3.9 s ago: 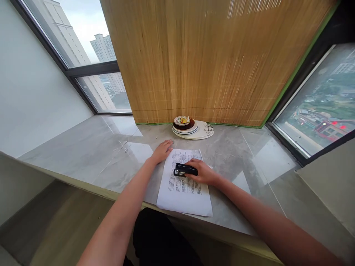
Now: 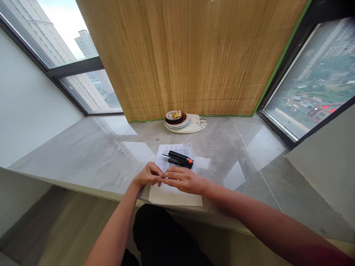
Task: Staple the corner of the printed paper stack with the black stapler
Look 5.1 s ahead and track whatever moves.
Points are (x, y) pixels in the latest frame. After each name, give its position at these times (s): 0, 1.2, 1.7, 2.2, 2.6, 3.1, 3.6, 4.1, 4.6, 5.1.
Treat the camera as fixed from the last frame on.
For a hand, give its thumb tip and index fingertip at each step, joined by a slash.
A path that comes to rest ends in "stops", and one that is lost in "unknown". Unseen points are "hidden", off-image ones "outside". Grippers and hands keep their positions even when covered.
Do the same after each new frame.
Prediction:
black stapler: (180, 160) (180, 160) (179, 158) (179, 156) (183, 151) stops
small strip of staples: hidden hidden (157, 140) (158, 142) (158, 144) (162, 146) hidden hidden hidden hidden
left hand: (163, 179)/(162, 182) (153, 153)/(158, 156) (155, 142)/(156, 139) (159, 143)/(161, 142) (164, 142)/(163, 142) (171, 147)/(171, 144) (169, 144)/(171, 142) (169, 144)/(170, 142) (172, 148)/(173, 145) (175, 151)/(175, 149)
right hand: (169, 181)/(160, 183) (204, 140)/(197, 135) (180, 162)/(174, 153) (181, 160)/(177, 151) (184, 154)/(182, 146) stops

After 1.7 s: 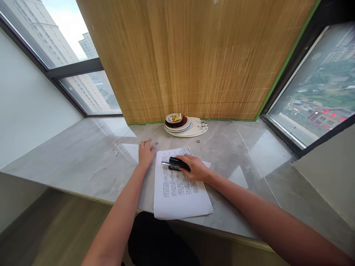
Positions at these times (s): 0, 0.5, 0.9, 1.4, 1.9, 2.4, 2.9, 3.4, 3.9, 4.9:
black stapler: (179, 164) (179, 162) (182, 156) (182, 157) (182, 157) (182, 157) (183, 157) (183, 157) (183, 157) (189, 169)
small strip of staples: (156, 143) (156, 146) (157, 148) (161, 151) hidden hidden hidden hidden hidden hidden
left hand: (154, 146)/(155, 143) (158, 147)/(160, 146) (163, 146)/(163, 146) (171, 152)/(171, 148) (169, 149)/(170, 146) (169, 149)/(169, 147) (171, 153)/(172, 150) (174, 156)/(174, 154) (170, 156)/(173, 154) (148, 140)/(151, 148)
right hand: (180, 168)/(174, 158) (181, 166)/(176, 156) (184, 160)/(182, 151) (184, 161)/(181, 152) (184, 160)/(180, 152) (184, 160)/(180, 151) (184, 160)/(180, 151) (184, 160)/(180, 152) (184, 160)/(180, 151) (195, 171)/(190, 162)

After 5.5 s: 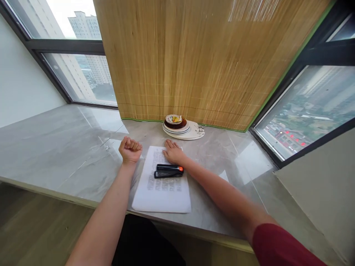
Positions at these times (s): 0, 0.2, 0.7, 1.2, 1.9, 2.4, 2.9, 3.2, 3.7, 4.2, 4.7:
black stapler: (169, 171) (169, 171) (169, 171) (188, 170) (214, 181) (198, 173) (190, 175) (188, 176) (188, 178) (202, 177) (208, 159)
left hand: (127, 134)/(127, 148) (124, 134)/(125, 148) (164, 147)/(161, 150) (168, 158)/(167, 156) (183, 171)/(187, 161) (187, 187)/(197, 175) (190, 191)/(199, 178) (190, 191)/(199, 178) (190, 192)/(199, 177) (189, 187)/(199, 178) (174, 150)/(179, 151)
right hand: (164, 151)/(164, 144) (157, 151)/(154, 144) (181, 153)/(179, 144) (185, 175)/(180, 166) (211, 192)/(203, 180) (206, 186)/(196, 174) (206, 184)/(193, 173) (206, 184)/(191, 174) (208, 187)/(189, 176) (211, 186)/(200, 177) (213, 161)/(210, 154)

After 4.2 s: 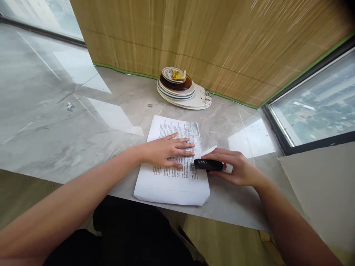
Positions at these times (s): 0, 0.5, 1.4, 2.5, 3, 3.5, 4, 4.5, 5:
black stapler: (210, 165) (214, 137) (169, 130) (168, 122) (177, 127) (175, 131) stops
left hand: (182, 169)/(197, 158) (170, 120)/(177, 123) (129, 100)/(135, 101) (138, 98)/(156, 106) (145, 108)/(147, 98) (165, 134)/(177, 125) (149, 103)/(153, 107) (148, 115)/(153, 108) (145, 107)/(145, 110)
right hand: (211, 170)/(201, 159) (222, 141)/(220, 131) (186, 134)/(178, 124) (172, 139)/(160, 136) (177, 131)/(179, 122) (164, 144)/(158, 136) (207, 113)/(204, 115) (210, 119)/(209, 122) (170, 140)/(170, 119)

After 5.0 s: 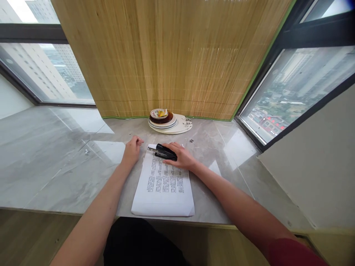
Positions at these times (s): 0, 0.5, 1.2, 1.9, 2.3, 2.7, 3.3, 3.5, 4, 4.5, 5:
black stapler: (166, 152) (169, 149) (168, 152) (169, 152) (170, 152) (171, 150) (171, 150) (171, 151) (171, 153) (162, 159) (178, 161)
left hand: (142, 140)/(142, 143) (148, 142)/(148, 137) (155, 149)/(156, 147) (159, 155)/(159, 151) (159, 156)/(160, 152) (158, 153)/(160, 150) (158, 153)/(160, 150) (159, 155)/(161, 152) (158, 155)/(156, 148) (142, 137)/(141, 140) (141, 137)/(142, 143)
right hand: (163, 161)/(160, 146) (170, 152)/(165, 142) (169, 156)/(163, 146) (169, 156)/(165, 146) (170, 156)/(165, 146) (170, 154)/(167, 144) (171, 154)/(168, 144) (170, 155)/(167, 145) (171, 157)/(167, 146) (162, 163)/(157, 152) (179, 162)/(175, 156)

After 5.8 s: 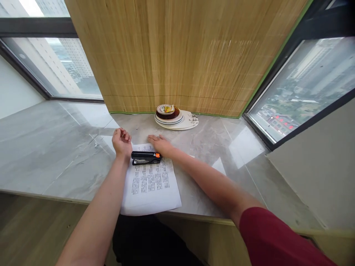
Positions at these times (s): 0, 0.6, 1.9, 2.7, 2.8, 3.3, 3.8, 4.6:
black stapler: (146, 157) (146, 157) (213, 179) (209, 175) (208, 176) (199, 176) (197, 176) (205, 174)
left hand: (120, 126)/(122, 133) (161, 144)/(160, 145) (178, 167)/(186, 159) (179, 166)/(187, 160) (180, 167)/(188, 161) (186, 180)/(195, 169) (187, 182)/(195, 170) (186, 182)/(194, 162)
right hand: (156, 145)/(143, 142) (180, 144)/(171, 139) (212, 176)/(199, 171) (205, 176)/(193, 166) (203, 177)/(191, 166) (196, 175)/(185, 166) (196, 175)/(183, 168) (199, 177)/(188, 165)

